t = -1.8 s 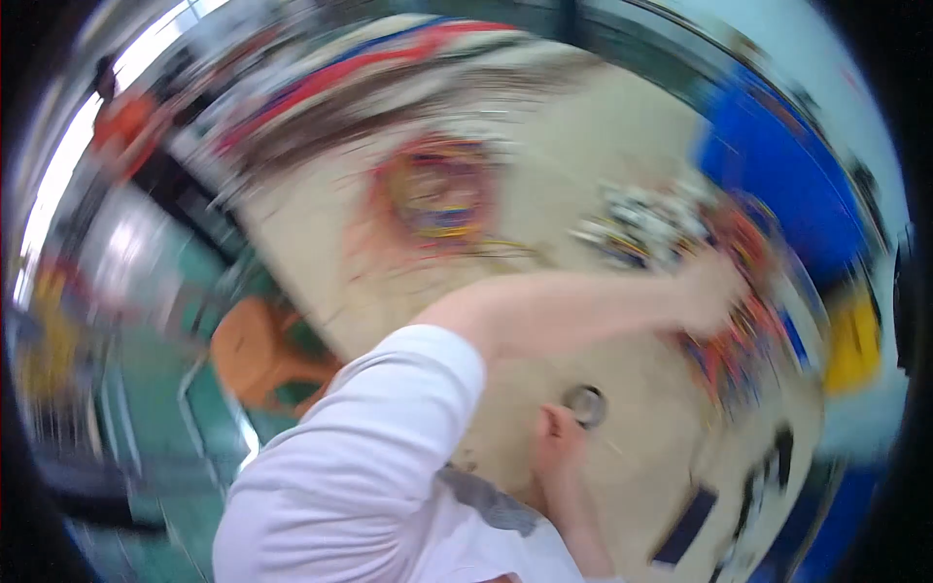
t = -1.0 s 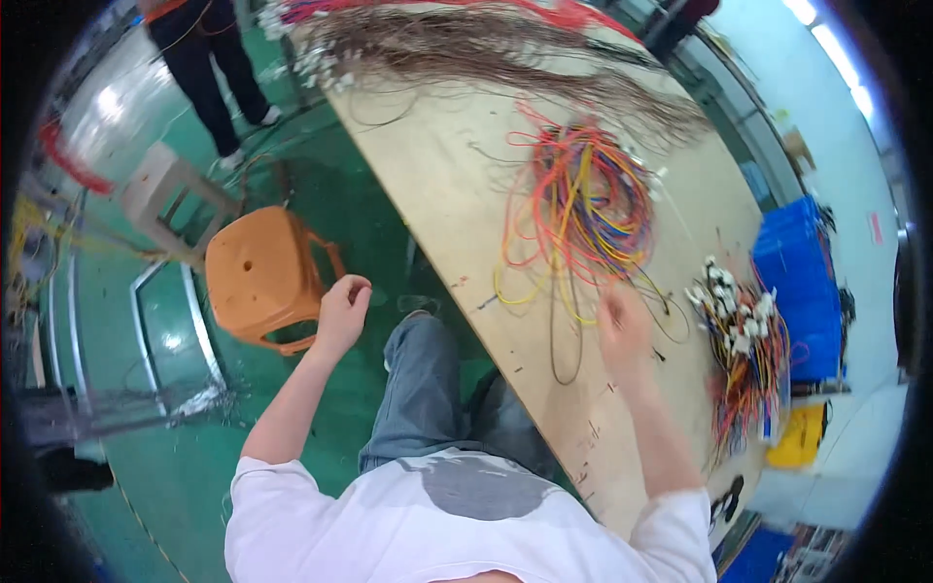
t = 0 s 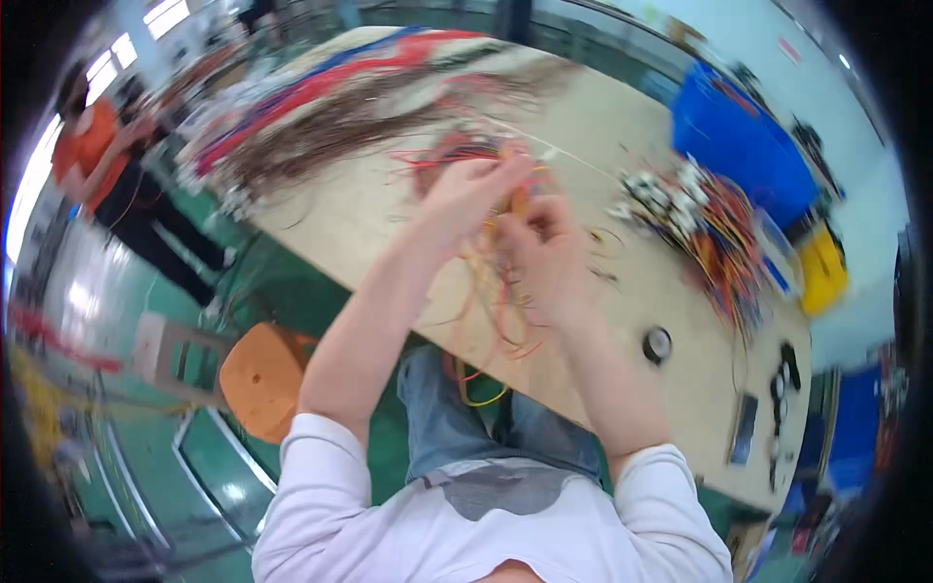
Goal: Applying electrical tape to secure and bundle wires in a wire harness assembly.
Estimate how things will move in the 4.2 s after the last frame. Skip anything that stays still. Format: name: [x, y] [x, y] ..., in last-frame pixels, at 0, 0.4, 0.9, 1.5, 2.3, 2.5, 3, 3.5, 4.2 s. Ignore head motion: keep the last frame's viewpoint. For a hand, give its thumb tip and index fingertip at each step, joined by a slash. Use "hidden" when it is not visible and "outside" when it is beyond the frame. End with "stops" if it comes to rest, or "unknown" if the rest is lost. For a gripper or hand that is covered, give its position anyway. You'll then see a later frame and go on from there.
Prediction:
coiled multicolored wire harness: [493, 197] [644, 246] [598, 350] [587, 354] [614, 354] [607, 354] [604, 354] [621, 367] [624, 370]
black electrical tape roll: [657, 345] [661, 358] [700, 404] [661, 354] [701, 378] [674, 377] [672, 389] [660, 449] [661, 482]
left hand: [528, 164]/[525, 179] [654, 276]/[659, 232] [598, 437]/[605, 398] [626, 414]/[634, 395] [631, 411]/[640, 403] [634, 408]/[636, 400] [620, 379]/[628, 379] [638, 456]/[648, 443] [651, 489]/[660, 466]
right hand: [507, 223]/[520, 226] [650, 369]/[664, 355] [706, 407]/[697, 410] [654, 373]/[657, 358] [687, 389]/[684, 385] [667, 390]/[668, 377] [665, 414]/[681, 394] [650, 465]/[661, 455] [630, 504]/[654, 486]

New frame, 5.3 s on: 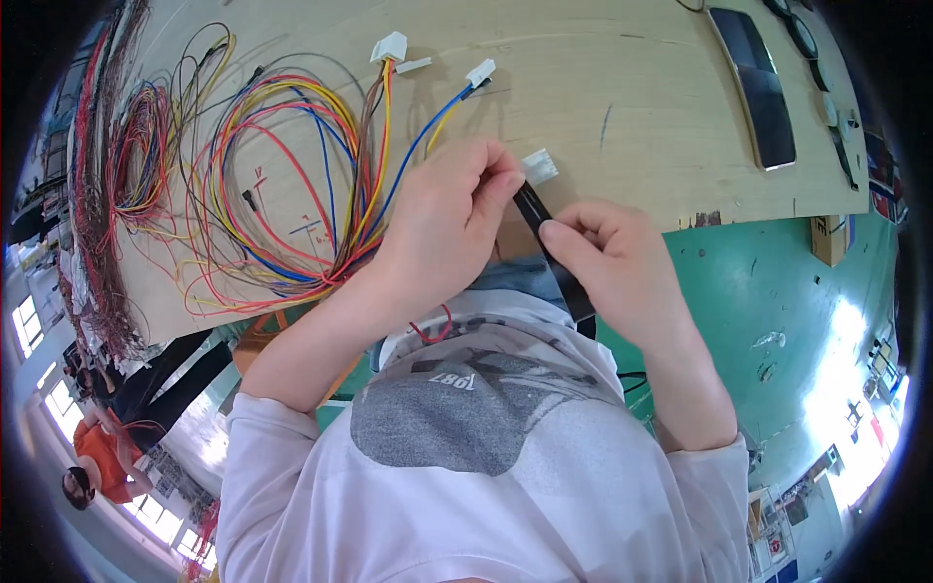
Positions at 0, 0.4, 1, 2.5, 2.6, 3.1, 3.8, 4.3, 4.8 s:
coiled multicolored wire harness: [299, 182] [301, 170] [302, 173] [265, 198] [259, 202] [239, 221] [244, 220] [215, 236] [224, 226]
black electrical tape roll: [580, 309] [568, 297] [563, 295] [553, 221] [530, 219] [511, 232] [460, 151] [324, 126] [379, 383]
left hand: [512, 184]/[505, 179] [508, 178]/[500, 166] [505, 171]/[495, 164] [495, 170]/[492, 173] [489, 173]/[487, 176] [494, 194]/[493, 188] [502, 229]/[436, 108] [318, 155]/[410, 130] [452, 419]/[378, 273]
right hand: [554, 233]/[553, 247] [541, 214]/[551, 241] [546, 206]/[555, 239] [545, 181]/[548, 159] [526, 186]/[525, 171] [512, 179]/[515, 175] [514, 206]/[515, 178] [503, 255]/[505, 231] [484, 206]/[481, 200]

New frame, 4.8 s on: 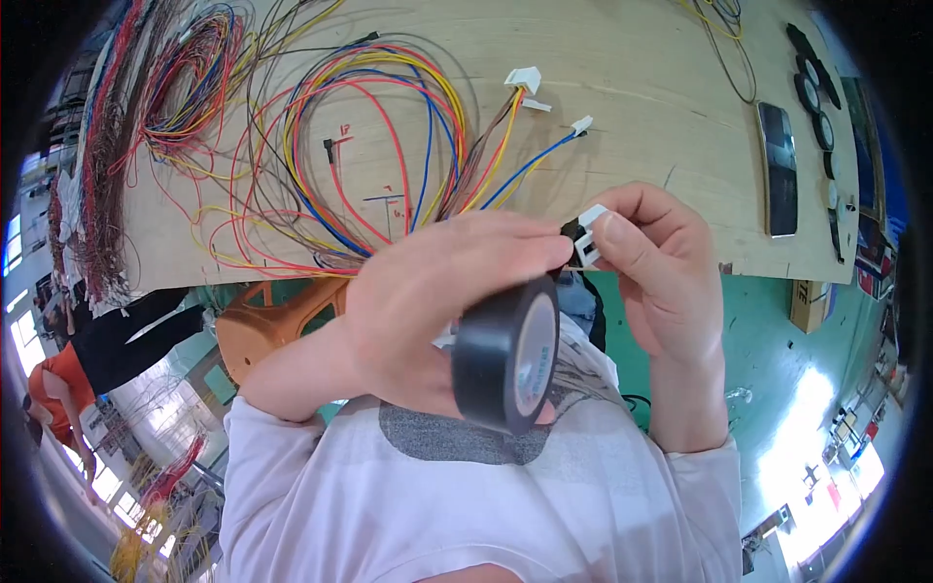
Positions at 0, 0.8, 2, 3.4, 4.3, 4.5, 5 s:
coiled multicolored wire harness: [382, 157] [377, 164] [373, 171] [384, 162] [359, 151] [357, 156] [362, 160]
black electrical tape roll: [507, 354] [589, 315] [538, 142] [585, 282] [500, 195] [497, 128] [488, 256]
left hand: [551, 396]/[559, 250] [568, 302]/[583, 240] [558, 166]/[581, 157] [565, 228]/[573, 207] [471, 191]/[500, 127] [529, 167]/[479, 90] [467, 235]/[504, 158]
right hand: [605, 222]/[592, 217] [589, 172]/[577, 175] [615, 219]/[607, 202] [650, 200]/[641, 197] [563, 97]/[558, 91] [534, 104]/[526, 90] [575, 92]/[571, 72]

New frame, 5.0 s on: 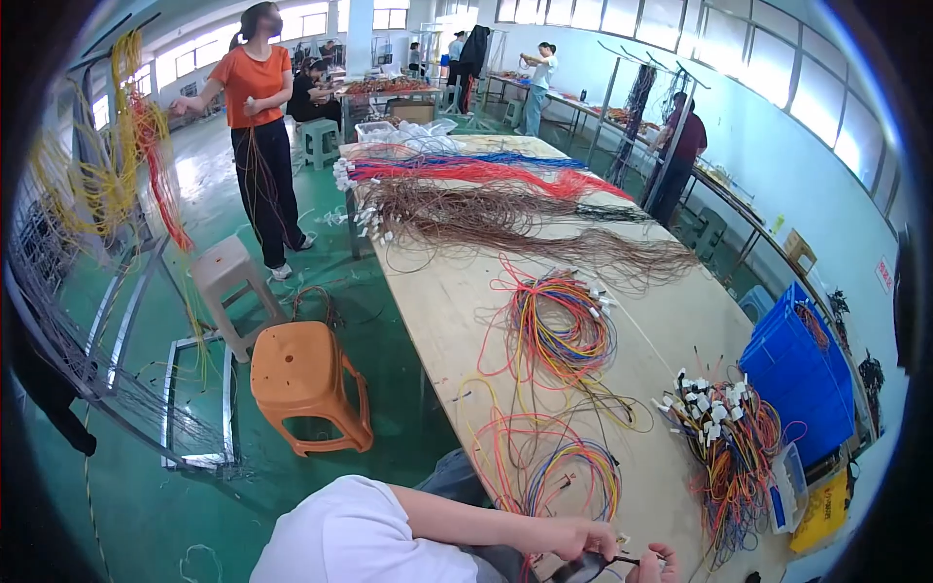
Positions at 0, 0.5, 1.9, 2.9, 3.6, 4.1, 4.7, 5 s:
black electrical tape roll: [580, 568] [603, 549] [597, 558] [609, 533] [584, 552] [588, 519] [594, 503] [597, 548]
left hand: [598, 557]/[618, 549] [596, 565]/[628, 523] [606, 558]/[607, 544] [595, 561]/[591, 545] [584, 566]/[601, 538] [596, 549]/[611, 510] [599, 528]/[610, 509] [597, 555]/[603, 539]
right hand: [649, 550]/[653, 543] [616, 541]/[622, 542] [649, 541]/[648, 546] [646, 537]/[632, 547] [648, 537]/[635, 547] [670, 540]/[660, 554] [670, 540]/[666, 554] [671, 540]/[667, 545]

